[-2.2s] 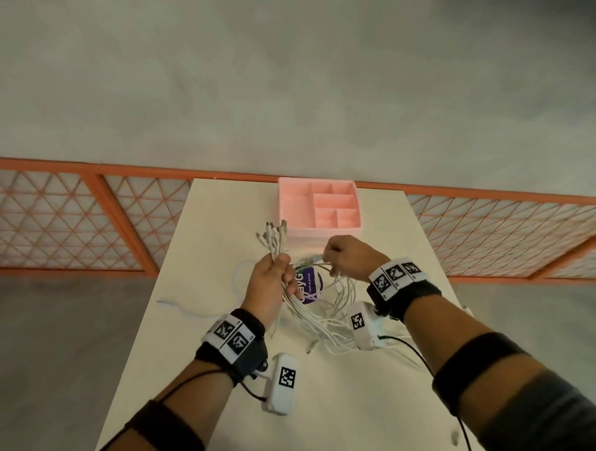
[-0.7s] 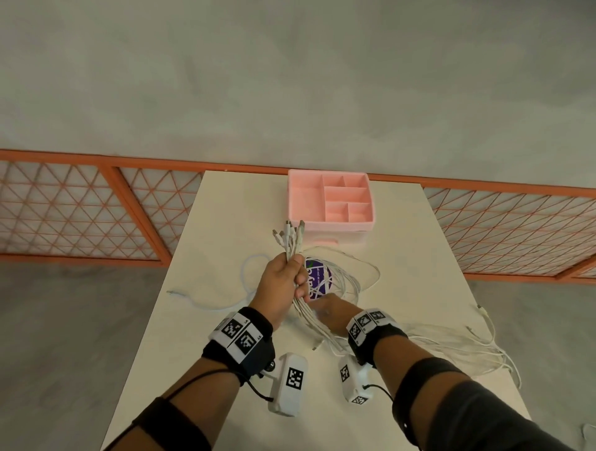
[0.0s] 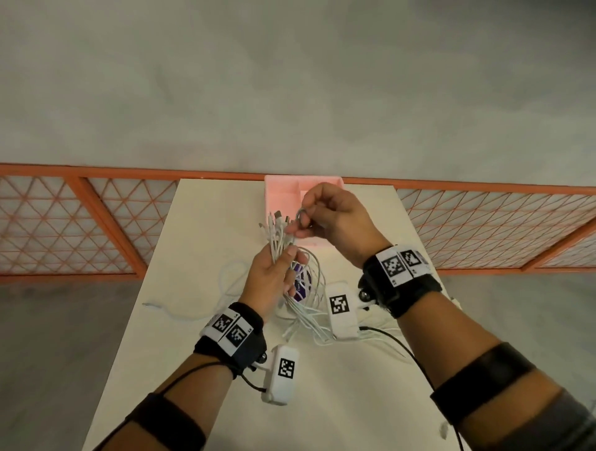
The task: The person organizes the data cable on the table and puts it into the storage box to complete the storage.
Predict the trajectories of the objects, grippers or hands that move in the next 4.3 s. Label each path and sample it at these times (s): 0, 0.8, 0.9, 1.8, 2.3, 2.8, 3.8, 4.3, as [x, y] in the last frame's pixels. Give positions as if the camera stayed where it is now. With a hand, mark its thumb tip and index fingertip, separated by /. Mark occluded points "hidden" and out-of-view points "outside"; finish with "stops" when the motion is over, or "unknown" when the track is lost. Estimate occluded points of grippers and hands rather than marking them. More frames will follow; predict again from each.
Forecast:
bundle of white data cables: [303, 316] [297, 318] [296, 320] [309, 350] [311, 343] [288, 338] [291, 345] [292, 347]
pale blue data cable: [205, 315] [187, 318] [188, 320] [372, 188] [361, 283] [384, 254] [379, 250] [380, 251]
left hand: [291, 246]/[299, 247] [291, 254]/[301, 261] [292, 257]/[302, 262] [259, 290]/[264, 294] [260, 269]/[265, 280] [263, 268]/[280, 281] [275, 272]/[283, 294] [285, 283]/[292, 305]
right hand: [311, 210]/[307, 208] [291, 245]/[302, 271] [292, 247]/[298, 268] [537, 61]/[519, 61] [403, 228]/[403, 215] [285, 260]/[296, 278] [274, 294]/[292, 303] [275, 268]/[276, 255]

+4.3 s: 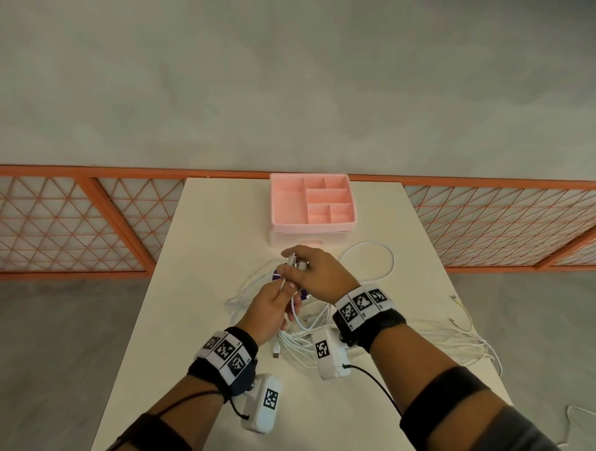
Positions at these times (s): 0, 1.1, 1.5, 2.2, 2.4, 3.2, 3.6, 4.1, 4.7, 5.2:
bundle of white data cables: [296, 346] [315, 310] [322, 331] [328, 341] [330, 341] [293, 298] [309, 300] [354, 308] [329, 363] [291, 364]
pale blue data cable: [386, 249] [377, 277] [388, 283] [401, 260] [414, 263] hidden hidden hidden hidden hidden
left hand: [290, 282]/[297, 304] [227, 232]/[243, 244] [244, 239]/[258, 254] [254, 242]/[268, 259] [251, 247]/[264, 263] [266, 224]/[282, 241] [223, 217]/[241, 231] [237, 244]/[250, 259] [255, 284]/[265, 302] [253, 289]/[264, 308]
right hand: [280, 267]/[281, 254] [361, 333]/[380, 332] [395, 330]/[399, 329] [441, 257]/[442, 261] [517, 198]/[509, 197] [286, 312]/[294, 272] [338, 323]/[345, 328] [496, 315]/[498, 327] [400, 357]/[411, 324] [287, 324]/[278, 316]

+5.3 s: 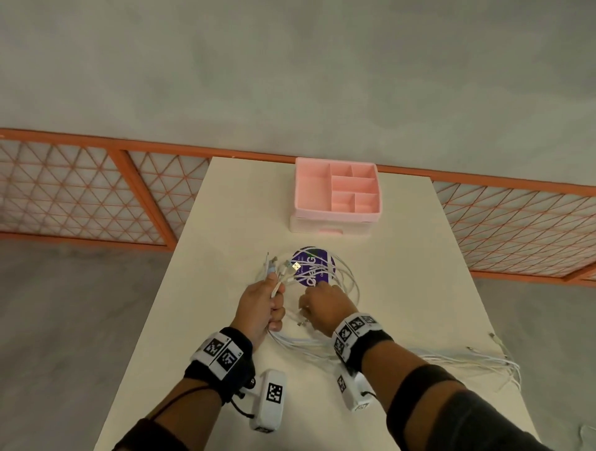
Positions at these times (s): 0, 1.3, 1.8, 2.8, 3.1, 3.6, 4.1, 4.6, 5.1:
bundle of white data cables: [305, 347] [306, 318] [326, 324] [327, 329] [325, 329] [330, 310] [334, 332] [327, 325] [336, 334]
white data cable: hidden hidden [346, 275] [322, 263] [352, 218] [335, 234] [401, 199] [328, 259] [432, 170]
left hand: [272, 270]/[282, 290] [267, 253]/[280, 263] [284, 238]/[290, 260] [308, 262]/[308, 267] [293, 260]/[293, 263] [302, 237]/[307, 236] [307, 262]/[307, 265] [314, 260]/[314, 264] [285, 267]/[285, 270]
right hand: [301, 307]/[301, 304] [311, 295]/[322, 309] [363, 277]/[348, 269] [325, 267]/[327, 267] [387, 200]/[375, 209] [363, 230]/[348, 239] [461, 183]/[441, 183] [329, 260]/[329, 260] [453, 189]/[445, 186]

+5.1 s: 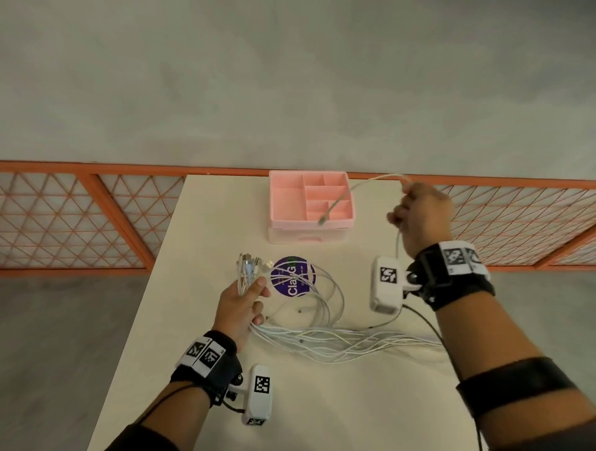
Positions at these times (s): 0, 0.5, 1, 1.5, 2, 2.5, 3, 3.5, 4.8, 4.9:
bundle of white data cables: [317, 341] [327, 327] [308, 296] [326, 310] [337, 362] [325, 370] [287, 365] [286, 358] [306, 363] [303, 362]
left hand: [263, 279]/[263, 282] [266, 242]/[269, 257] [216, 218]/[224, 234] [194, 236]/[200, 250] [273, 281]/[268, 297] [295, 286]/[292, 303] [301, 305]/[297, 319] [289, 282]/[289, 296] [267, 293]/[260, 310] [267, 293]/[260, 310]
right hand: [411, 192]/[403, 190] [407, 235]/[421, 235] [341, 320]/[353, 329] [449, 342]/[457, 351] [491, 347]/[491, 350] [351, 291]/[348, 274] [288, 282]/[287, 279] [288, 267]/[293, 253] [303, 338]/[302, 330] [305, 335]/[304, 335]

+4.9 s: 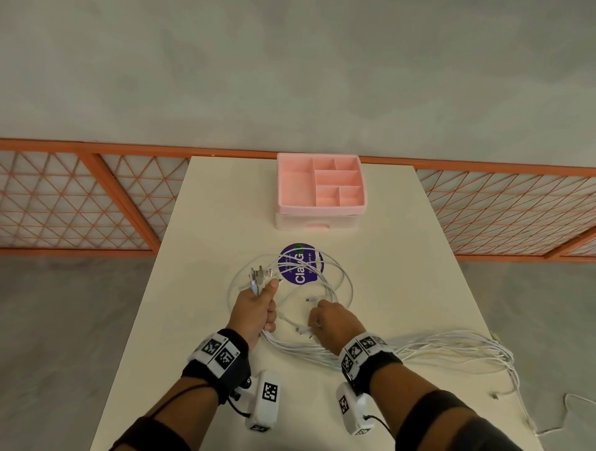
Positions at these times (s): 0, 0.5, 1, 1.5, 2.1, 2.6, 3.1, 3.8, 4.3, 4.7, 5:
bundle of white data cables: [312, 352] [306, 342] [296, 337] [307, 313] [316, 316] [316, 312] [309, 321] [307, 316] [323, 328] [315, 324] [332, 340]
white data cable: hidden hidden hidden [325, 293] [313, 274] [317, 255] [325, 232] [312, 230] [358, 239] [319, 265] [364, 193]
left hand: [275, 281]/[268, 298] [278, 264]/[283, 284] [275, 269]/[287, 283] [257, 252]/[264, 265] [298, 253]/[301, 262] [297, 255]/[299, 257] [288, 265]/[285, 271] [300, 260]/[299, 264] [294, 269]/[290, 272] [302, 268]/[296, 272] [287, 284]/[284, 287]
right hand: [312, 324]/[312, 324] [285, 272]/[287, 274] [286, 286]/[273, 279] [317, 296]/[314, 296] [312, 263]/[300, 266] [319, 238]/[321, 249] [337, 236]/[339, 241] [324, 220]/[317, 230] [384, 247]/[377, 233] [313, 244]/[317, 262] [409, 157]/[396, 173]

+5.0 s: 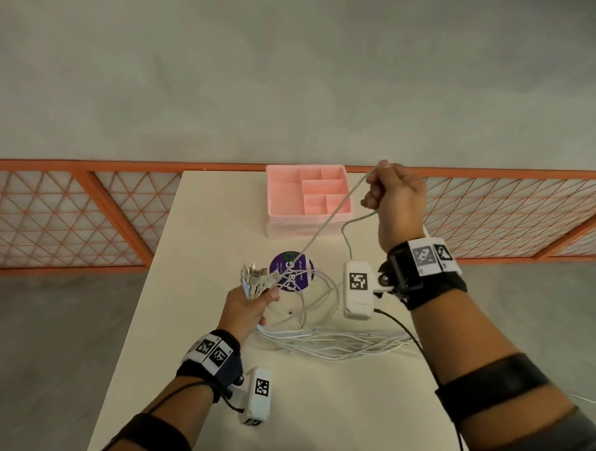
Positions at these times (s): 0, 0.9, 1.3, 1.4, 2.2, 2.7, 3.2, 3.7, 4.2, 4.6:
bundle of white data cables: [321, 343] [312, 338] [333, 329] [334, 319] [304, 291] [342, 300] [334, 353] [312, 353] [289, 339] [284, 330]
white data cable: [345, 200] [313, 197] [394, 252] [400, 276] [426, 288] hidden hidden hidden hidden hidden
white data cable: hidden hidden hidden hidden [290, 324] [290, 324] [290, 324] [315, 288] [277, 264] [262, 279]
left hand: [276, 290]/[274, 293] [280, 285]/[278, 287] [252, 259]/[256, 269] [248, 244]/[254, 256] [209, 214]/[220, 227] [204, 220]/[215, 233] [261, 267]/[263, 280] [258, 276]/[259, 290] [272, 268]/[268, 281] [258, 262]/[274, 277]
right hand: [383, 165]/[372, 180] [332, 193]/[326, 210] [492, 181]/[496, 163] [503, 218]/[516, 210] [341, 315]/[349, 320] [504, 331]/[503, 338] [429, 323]/[416, 316] [332, 325]/[330, 325] [276, 264]/[280, 268] [266, 279]/[261, 277]

